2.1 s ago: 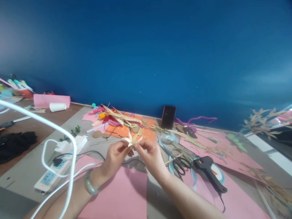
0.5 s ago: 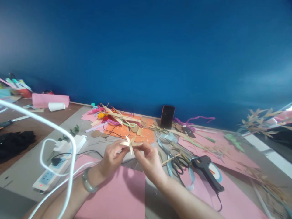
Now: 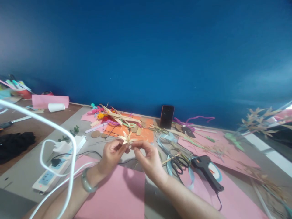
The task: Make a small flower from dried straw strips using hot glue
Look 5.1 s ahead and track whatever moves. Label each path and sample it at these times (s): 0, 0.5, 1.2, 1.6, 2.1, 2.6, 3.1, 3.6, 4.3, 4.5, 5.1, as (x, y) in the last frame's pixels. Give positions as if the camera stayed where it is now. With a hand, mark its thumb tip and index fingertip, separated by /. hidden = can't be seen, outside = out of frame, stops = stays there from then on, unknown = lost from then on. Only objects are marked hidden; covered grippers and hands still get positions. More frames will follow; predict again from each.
small straw flower: (127, 140) (128, 141) (124, 134) (127, 138) (130, 137) (126, 141) (126, 144) (128, 148) (132, 149) stops
left hand: (129, 143)/(128, 148) (129, 145)/(131, 149) (127, 140)/(128, 142) (131, 143)/(128, 147) (132, 145)/(132, 148) (129, 148)/(128, 149) (129, 149)/(126, 152) (130, 151)/(129, 154) (132, 152)/(132, 151) (131, 149)/(130, 151) (130, 148)/(130, 150)
right hand: (136, 147)/(131, 147) (134, 146)/(130, 149) (136, 144)/(135, 144) (130, 147)/(130, 148) (132, 146)/(131, 149) (128, 150)/(128, 152) (128, 151)/(128, 154) (128, 152)/(129, 153) (134, 145)/(134, 151) (134, 144)/(137, 151) (135, 146)/(135, 151)

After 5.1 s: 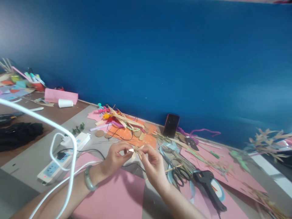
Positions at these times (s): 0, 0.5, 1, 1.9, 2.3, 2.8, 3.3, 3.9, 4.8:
small straw flower: (136, 151) (135, 150) (135, 148) (135, 151) (136, 153) (135, 152) (133, 149) (133, 147) (144, 143)
left hand: (134, 152)/(133, 154) (134, 151)/(133, 151) (133, 149)/(132, 151) (135, 153)/(133, 155) (136, 153)/(133, 156) (135, 152)/(132, 155) (134, 150)/(130, 152) (135, 150)/(131, 153) (130, 140)/(128, 144)
right hand: (140, 151)/(138, 156) (142, 153)/(138, 146) (139, 151)/(135, 146) (135, 155)/(133, 148) (135, 154)/(134, 150) (134, 154)/(134, 149) (134, 152)/(134, 150) (132, 152)/(133, 155) (137, 147)/(136, 151)

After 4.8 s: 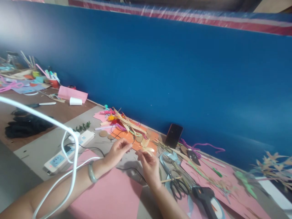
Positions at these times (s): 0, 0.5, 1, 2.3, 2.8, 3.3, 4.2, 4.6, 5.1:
small straw flower: (145, 148) (145, 147) (144, 148) (142, 148) (137, 150) (136, 151) (133, 146) stops
left hand: (133, 143)/(130, 147) (131, 141)/(131, 153) (126, 147)/(129, 151) (134, 147)/(134, 144) (138, 154)/(135, 155) (135, 153)/(133, 155) (134, 148)/(132, 151) stops
right hand: (138, 151)/(137, 155) (138, 152)/(136, 155) (138, 153)/(137, 155) (136, 154)/(135, 156) (134, 156)/(132, 158) (134, 155)/(134, 156) (152, 145)/(147, 150) (149, 146)/(148, 148) (157, 145)/(153, 158)

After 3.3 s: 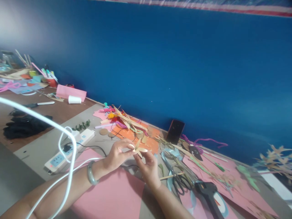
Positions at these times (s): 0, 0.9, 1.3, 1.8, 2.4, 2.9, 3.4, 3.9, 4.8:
small straw flower: (137, 149) (134, 143) (133, 141) (133, 143) (133, 143) (133, 143) (133, 144) (137, 154) (141, 162)
left hand: (136, 150)/(134, 153) (135, 146)/(133, 149) (135, 146)/(133, 150) (135, 147)/(133, 151) (135, 147)/(134, 151) (134, 146)/(134, 150) (136, 149)/(135, 150) (140, 158)/(139, 162) (141, 163)/(142, 164)
right hand: (136, 153)/(136, 153) (153, 142)/(149, 147) (150, 143)/(150, 146) (159, 142)/(155, 155) (155, 145)/(155, 146) (159, 142)/(154, 141) (161, 143)/(159, 155) (152, 145)/(152, 138) (144, 155)/(145, 157)

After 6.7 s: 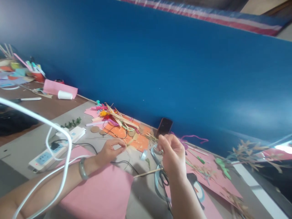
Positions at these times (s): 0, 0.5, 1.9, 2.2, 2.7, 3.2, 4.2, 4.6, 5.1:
small straw flower: (129, 145) (128, 145) (126, 144) (127, 147) (133, 152) (133, 135) (135, 148) (136, 151) (137, 153)
large pink paper sheet: (95, 189) (95, 189) (95, 189) (95, 189) (95, 189) (99, 184) (87, 179) stops
left hand: (125, 147)/(125, 148) (125, 147)/(124, 148) (126, 143)/(126, 146) (127, 146)/(127, 149) (134, 161)/(132, 162) (134, 140)/(133, 143) (135, 151)/(134, 156) (137, 153)/(135, 156) (136, 154)/(136, 157)
right hand: (161, 135)/(167, 147) (155, 138)/(160, 138) (130, 137)/(128, 144) (131, 139)/(131, 148) (152, 143)/(140, 144) outside/(88, 189) (142, 145)/(140, 151) (139, 142)/(139, 148) (139, 145)/(140, 148)

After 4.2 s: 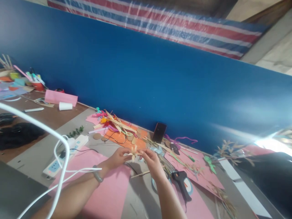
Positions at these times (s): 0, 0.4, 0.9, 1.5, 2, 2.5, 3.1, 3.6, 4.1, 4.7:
small straw flower: (134, 153) (135, 156) (136, 158) (136, 157) (134, 153) (132, 149) (134, 154) (130, 148) (135, 160) (136, 164)
left hand: (135, 156)/(133, 160) (136, 157)/(134, 160) (135, 158)/(135, 161) (134, 156)/(134, 159) (132, 152)/(131, 153) (130, 150)/(129, 150) (133, 155)/(132, 155) (133, 152)/(130, 154) (136, 160)/(134, 164) (136, 164)/(134, 168)
right hand: (140, 150)/(139, 156) (138, 148)/(138, 153) (138, 151)/(138, 153) (140, 148)/(138, 153) (138, 149)/(138, 155) (134, 153)/(135, 157) (137, 148)/(138, 155) (142, 146)/(145, 149) (137, 150)/(138, 155) (135, 156)/(137, 158)

